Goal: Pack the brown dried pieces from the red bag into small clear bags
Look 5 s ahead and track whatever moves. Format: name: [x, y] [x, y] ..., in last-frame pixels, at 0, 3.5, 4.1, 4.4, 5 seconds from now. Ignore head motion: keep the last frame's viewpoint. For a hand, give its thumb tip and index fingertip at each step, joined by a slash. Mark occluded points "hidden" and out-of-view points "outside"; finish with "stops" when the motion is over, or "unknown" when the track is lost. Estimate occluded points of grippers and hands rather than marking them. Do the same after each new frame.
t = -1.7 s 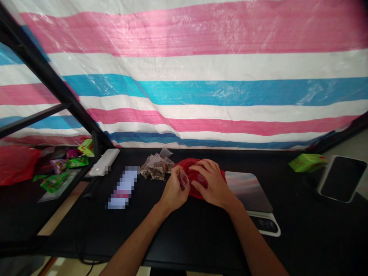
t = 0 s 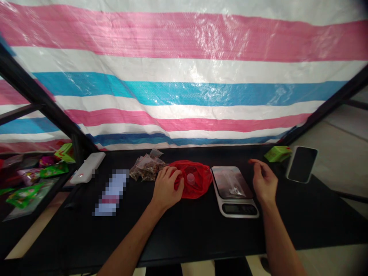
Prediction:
red plastic bag: [192, 179] [190, 188] stops
small clear zip bag: [232, 183] [199, 147] [187, 167] [188, 165] [188, 169]
right hand: [256, 164]/[250, 161] [198, 148]/[195, 133] [190, 170]/[182, 162] [193, 169]/[187, 157] [194, 163]/[190, 155]

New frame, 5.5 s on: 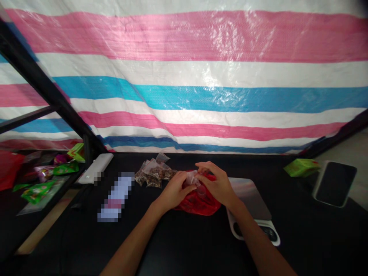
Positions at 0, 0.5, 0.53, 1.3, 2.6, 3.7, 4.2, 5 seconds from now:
red plastic bag: [198, 199] [198, 199] [198, 199] [198, 199] [198, 203] [198, 210] stops
small clear zip bag: [193, 179] [193, 180] [193, 180] [188, 178] [204, 163] [212, 180] [217, 162] [191, 165]
small round translucent cap: hidden hidden hidden [208, 163] hidden hidden [217, 170] [217, 170]
small clear zip bag: hidden hidden hidden hidden [142, 177] [142, 177] [142, 177] [148, 172]
left hand: [195, 186]/[194, 180] [196, 187]/[198, 177] [196, 187]/[197, 179] [196, 186]/[196, 178] [183, 188]/[194, 182] [195, 171]/[195, 169] [194, 165]/[194, 161] [167, 175]/[167, 170]
right hand: [198, 174]/[196, 166] [200, 175]/[195, 166] [200, 175]/[196, 166] [211, 168]/[208, 160] [214, 160]/[214, 164] [217, 166]/[216, 171] [229, 156]/[225, 157] [210, 164]/[207, 161]

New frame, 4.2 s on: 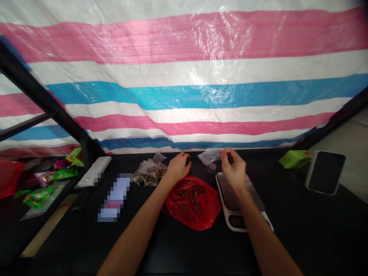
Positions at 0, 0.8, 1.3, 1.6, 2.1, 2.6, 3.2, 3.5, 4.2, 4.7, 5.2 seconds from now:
small clear zip bag: [209, 157] [185, 162] stops
small clear zip bag: [140, 177] [145, 172] [149, 168] [145, 167] [183, 175] [183, 176] [176, 176] [187, 188] [180, 185] [184, 181] [185, 180]
left hand: [190, 162]/[190, 158] [162, 173]/[162, 169] [151, 167]/[151, 163] [147, 164]/[147, 164] [186, 167]/[185, 170] [186, 173]/[186, 176] [176, 174]/[177, 181] [184, 189]/[186, 193] [187, 198]/[188, 176] [186, 190]/[189, 173] [192, 192]/[191, 170]
right hand: [221, 151]/[218, 152] [204, 161]/[202, 157] [201, 163]/[196, 163] [197, 168]/[191, 169] [189, 173]/[185, 170] [186, 177]/[181, 171] [196, 171]/[191, 166] [191, 171]/[189, 160] [188, 183]/[180, 179] [199, 179]/[188, 170] [194, 179]/[188, 175]

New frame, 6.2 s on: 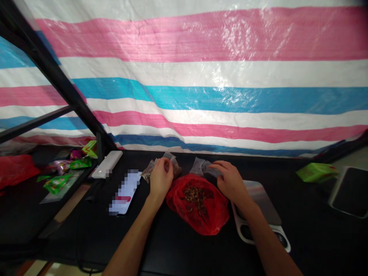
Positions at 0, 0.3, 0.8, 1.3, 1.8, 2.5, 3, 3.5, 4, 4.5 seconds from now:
small clear zip bag: [171, 166] [187, 168] [199, 179] [198, 177] [199, 179] [199, 176] [203, 184] [206, 188] [208, 195] [202, 180]
left hand: [171, 163]/[171, 164] [185, 170]/[186, 171] [199, 180]/[199, 176] [201, 180]/[199, 181] [193, 185]/[193, 191] [191, 179]/[193, 184] [204, 195]/[197, 183] [206, 202]/[200, 191] [206, 205]/[204, 194] [202, 190]/[198, 184]
right hand: [222, 176]/[208, 167] [212, 172]/[203, 167] [200, 176]/[200, 178] [201, 176]/[199, 178] [213, 172]/[208, 165] [210, 171]/[204, 165] [204, 186]/[201, 172] [206, 195]/[202, 170] [212, 209]/[202, 186] [210, 187]/[206, 172]

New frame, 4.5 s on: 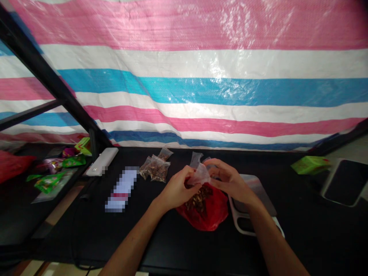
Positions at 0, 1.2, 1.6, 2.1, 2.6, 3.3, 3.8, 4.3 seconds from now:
small clear zip bag: [200, 176] [190, 160] stops
small clear zip bag: [159, 169] [188, 168] [194, 173] [197, 175] stops
left hand: [200, 186]/[196, 180] [185, 169]/[187, 159] [194, 175]/[193, 169] [198, 178]/[199, 180] [200, 179]/[199, 181] [195, 181]/[194, 184] [197, 177]/[195, 184] [198, 176]/[196, 183]
right hand: [208, 182]/[204, 167] [202, 173]/[196, 169] [200, 176]/[195, 175] [201, 175]/[198, 175] [200, 175]/[198, 173] [199, 180]/[198, 178] [199, 181]/[195, 171] [199, 179]/[196, 170]

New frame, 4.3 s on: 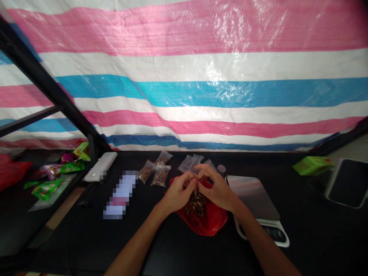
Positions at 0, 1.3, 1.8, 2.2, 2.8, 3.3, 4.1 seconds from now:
small clear zip bag: [196, 180] [195, 178] [197, 180] [202, 186] [201, 181] [201, 182] [205, 164]
left hand: [197, 178]/[196, 185] [198, 179]/[197, 184] [193, 183]/[191, 188] [196, 198]/[195, 201] [207, 201]/[204, 171] [205, 194]/[205, 182] [169, 171]/[167, 163]
right hand: [199, 182]/[195, 172] [198, 181]/[195, 168] [203, 181]/[198, 176] [203, 173]/[199, 162] [204, 183]/[201, 164] [207, 174]/[205, 166] [225, 161]/[221, 154]

